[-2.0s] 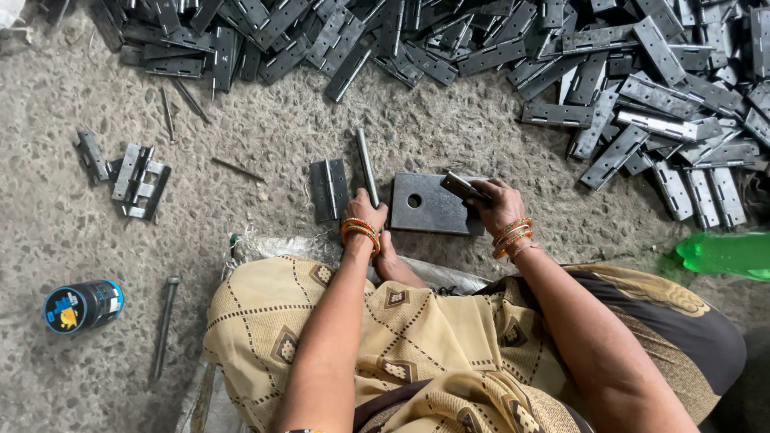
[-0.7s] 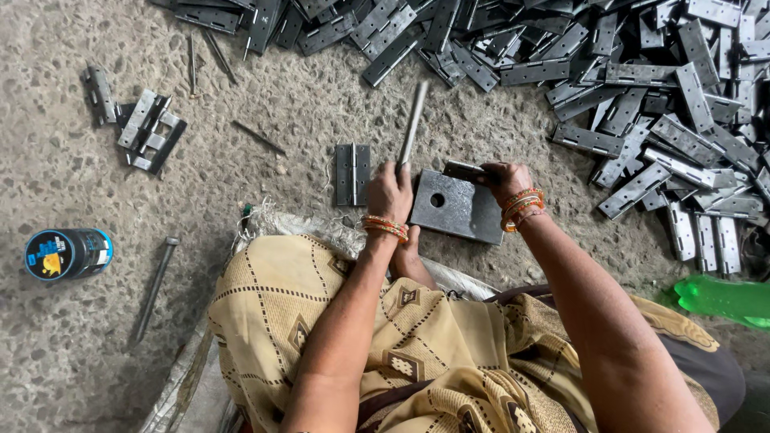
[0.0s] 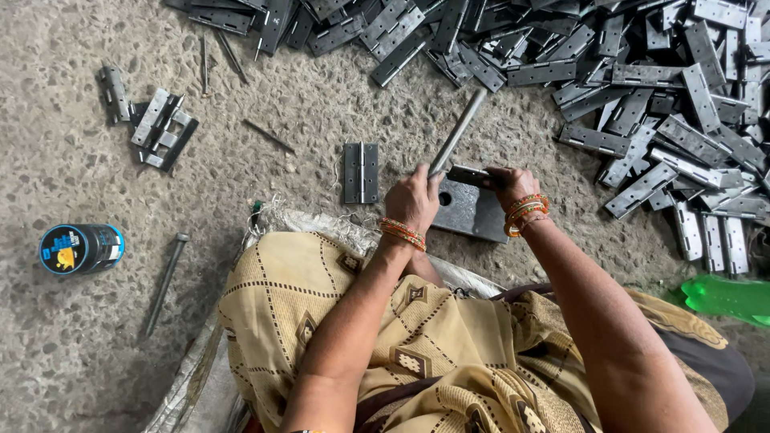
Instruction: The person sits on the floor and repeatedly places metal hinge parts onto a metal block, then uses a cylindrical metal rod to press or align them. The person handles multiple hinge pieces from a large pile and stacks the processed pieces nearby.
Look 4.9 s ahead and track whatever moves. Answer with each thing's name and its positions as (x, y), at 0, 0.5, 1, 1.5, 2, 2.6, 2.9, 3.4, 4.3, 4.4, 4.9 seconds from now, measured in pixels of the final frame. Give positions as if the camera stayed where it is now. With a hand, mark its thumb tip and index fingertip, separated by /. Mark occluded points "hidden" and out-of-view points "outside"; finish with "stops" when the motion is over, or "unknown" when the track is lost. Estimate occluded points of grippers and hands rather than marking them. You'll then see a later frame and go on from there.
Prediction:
cylindrical metal rod: (452, 140) (448, 166) (452, 131) (443, 184) (455, 185) (459, 187) (480, 193) (491, 229) (459, 217) (459, 217) (471, 192)
steel butt hinge: (474, 178) (477, 177) (470, 194) (469, 198) (472, 199) (475, 211) (512, 221) (513, 220) (519, 222) (524, 216) (501, 224)
left hand: (439, 173)/(430, 175) (437, 189)/(428, 195) (436, 166)/(429, 173) (421, 208)/(409, 203) (434, 198)/(421, 200) (442, 202)/(423, 206) (457, 216)/(433, 216) (463, 245)/(444, 241) (444, 229)/(428, 233) (443, 229)/(427, 233) (461, 221)/(445, 229)
right hand: (485, 182)/(487, 171) (487, 184)/(489, 172) (480, 207)/(489, 191) (478, 209)/(481, 205) (478, 213)/(483, 208) (474, 224)/(499, 209) (506, 239)/(532, 233) (506, 238)/(533, 234) (517, 221)/(516, 226) (522, 218)/(519, 218) (498, 227)/(501, 224)

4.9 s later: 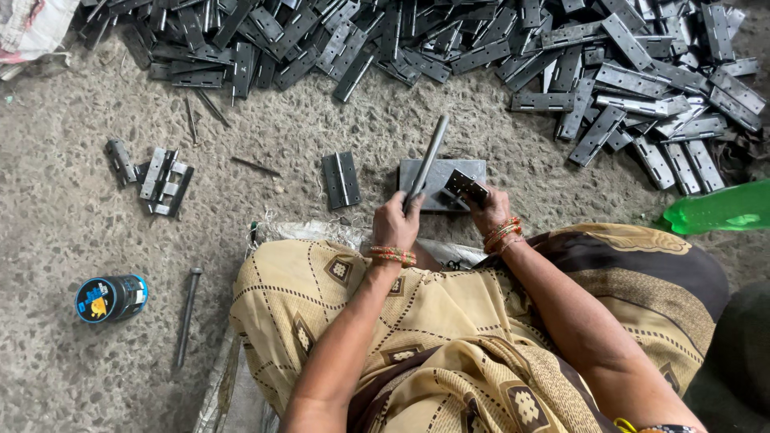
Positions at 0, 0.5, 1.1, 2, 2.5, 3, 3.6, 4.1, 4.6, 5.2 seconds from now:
cylindrical metal rod: (425, 167) (465, 197) (450, 182) (383, 173) (392, 167) (384, 182) stops
steel butt hinge: (466, 191) (460, 190) (463, 192) (478, 181) (469, 190) (467, 198) (469, 133) (467, 168) (474, 169) (476, 173)
left hand: (424, 194)/(415, 206) (451, 218)/(443, 215) (436, 211)/(428, 205) (378, 193)/(374, 198) (409, 189)/(404, 181) (452, 222)/(443, 203) (449, 161)/(448, 160) (445, 182)/(444, 185) (452, 189)/(449, 187) (454, 203)/(454, 188)
right hand: (464, 195)/(466, 191) (468, 201)/(465, 200) (466, 196)/(467, 196) (478, 186)/(477, 186) (474, 191)/(473, 196) (469, 198)/(461, 203) (523, 164)/(517, 160) (505, 150)/(512, 141) (487, 166)/(492, 163) (470, 175)/(457, 172)

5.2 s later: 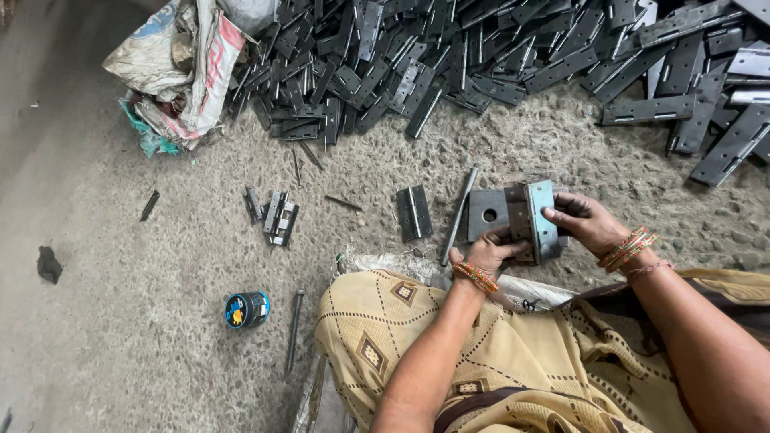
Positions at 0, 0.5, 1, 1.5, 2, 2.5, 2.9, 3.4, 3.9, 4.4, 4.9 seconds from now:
steel butt hinge: (533, 221) (484, 215) (400, 207) (413, 201) (418, 215) stops
steel butt hinge: (423, 111) (423, 111) (423, 111) (423, 111) (423, 111) (422, 108) (426, 119) (454, 118) (511, 199) (491, 157) (514, 202)
left hand: (524, 246)/(527, 228) (484, 230)/(481, 222) (397, 221)/(396, 219) (423, 211)/(403, 204) (428, 157)/(417, 148) (421, 134)/(408, 123) (431, 142)/(419, 140) (456, 147)/(456, 144) (503, 224)/(492, 217) (495, 183)/(491, 185) (504, 222)/(496, 214)
right hand: (547, 215)/(535, 209) (571, 219)/(574, 205) (550, 217)/(553, 205) (541, 221)/(543, 208) (537, 222)/(538, 211) (535, 222)/(535, 211) (536, 223)/(536, 212) (535, 218)/(539, 205) (531, 218)/(537, 204) (531, 207)/(541, 194) (537, 205)/(547, 189)

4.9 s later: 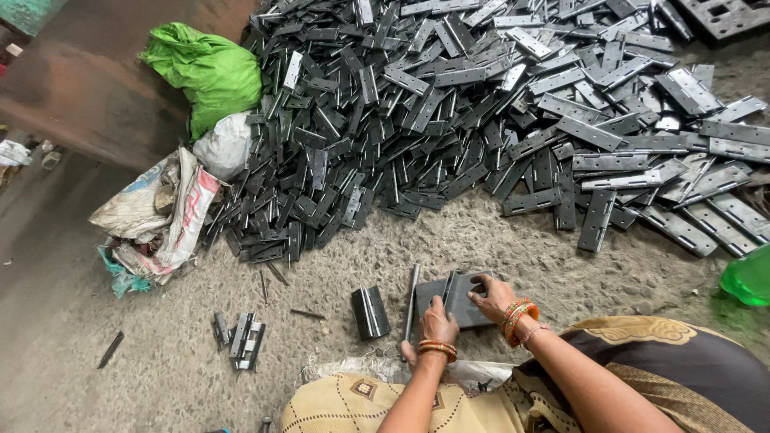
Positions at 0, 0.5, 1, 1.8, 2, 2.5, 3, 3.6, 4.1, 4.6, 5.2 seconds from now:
cylindrical metal rod: (411, 303) (411, 303) (411, 303) (411, 303) (411, 303) (411, 303) (411, 303) (411, 303) (411, 303) (422, 308) (410, 265)
steel butt hinge: (449, 293) (452, 290) (452, 295) (456, 301) (445, 291) (454, 299) (468, 320) (469, 324) (498, 302) (479, 304) (485, 301)
left hand: (449, 314)/(440, 307) (452, 307)/(444, 299) (450, 311)/(443, 304) (460, 313)/(448, 305) (454, 296)/(450, 293) (457, 318)/(447, 312) (474, 337)/(464, 334) (467, 335)/(463, 334) (433, 318)/(426, 314) (422, 341)/(412, 327) (413, 295)/(413, 304)
right hand: (470, 294)/(476, 280) (485, 384)/(473, 371) (454, 397)/(474, 393) (479, 320)/(482, 307) (485, 307)/(490, 295) (482, 312)/(489, 298) (467, 316)/(484, 312) (472, 323)/(476, 323) (490, 304)/(511, 297) (489, 316)/(489, 298) (497, 314)/(503, 306)

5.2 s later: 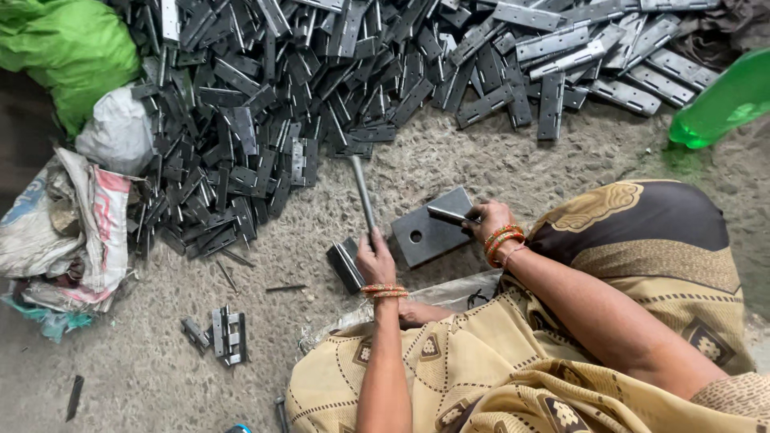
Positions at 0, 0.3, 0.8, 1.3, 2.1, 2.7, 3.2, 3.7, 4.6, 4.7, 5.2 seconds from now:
cylindrical metal rod: (365, 202) (374, 253) (436, 231) (426, 234) (426, 253) (414, 245) (433, 234) (370, 243) (373, 234) stops
steel butt hinge: (451, 216) (448, 215) (458, 213) (463, 217) (458, 224) (449, 226) (444, 238) (449, 230) (401, 269) (362, 275) (326, 272)
left hand: (376, 233)/(379, 242) (400, 242)/(405, 242) (439, 251)/(434, 265) (429, 257)/(425, 263) (427, 272)/(426, 280) (420, 262)/(418, 268) (439, 255)/(432, 252) (384, 254)/(387, 259) (414, 258)/(410, 255) (376, 260)/(374, 259) (359, 271)/(351, 268)
right hand: (464, 226)/(468, 216) (459, 224)/(465, 215) (472, 220)/(476, 202) (473, 221)/(488, 209) (473, 228)/(485, 220) (457, 219)/(463, 212) (457, 229)/(456, 216) (464, 218)/(471, 215) (453, 241)/(458, 243) (456, 234)/(458, 232) (474, 193)/(474, 187)

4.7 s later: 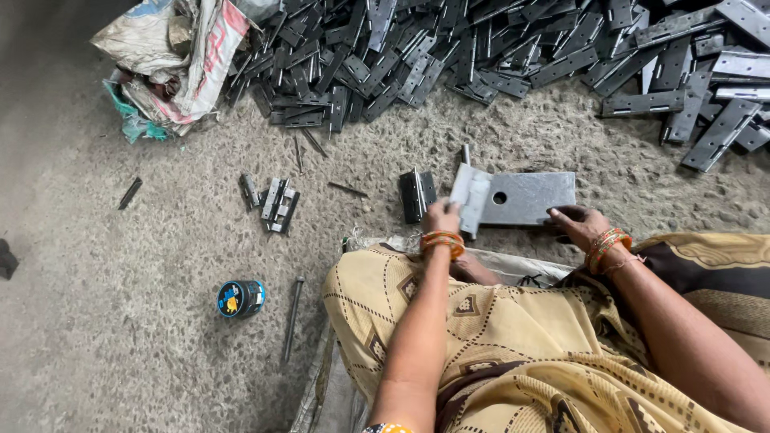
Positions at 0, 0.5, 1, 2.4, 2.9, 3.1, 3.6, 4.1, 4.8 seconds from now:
steel butt hinge: (469, 200) (422, 186) hidden (438, 166) (438, 166) (438, 166) (438, 166) (438, 166) hidden
steel butt hinge: (421, 79) (421, 79) (421, 79) (450, 126) (535, 172) (520, 184) (524, 127) (524, 163) (415, 190)
left hand: (458, 202)/(455, 201) (429, 207)/(422, 201) (419, 148)/(407, 141) (438, 129)/(438, 131) (512, 154)/(504, 141) (510, 166)/(505, 152) (497, 147)/(495, 123) (504, 170)/(519, 143) (399, 173)/(403, 163)
right hand: (552, 212)/(550, 212) (599, 178)/(598, 173) (550, 182)/(547, 180) (537, 173)/(534, 172) (535, 176)/(542, 169) (519, 194)/(520, 184) (574, 118)/(562, 121) (548, 155)/(540, 141) (554, 162)/(544, 149)

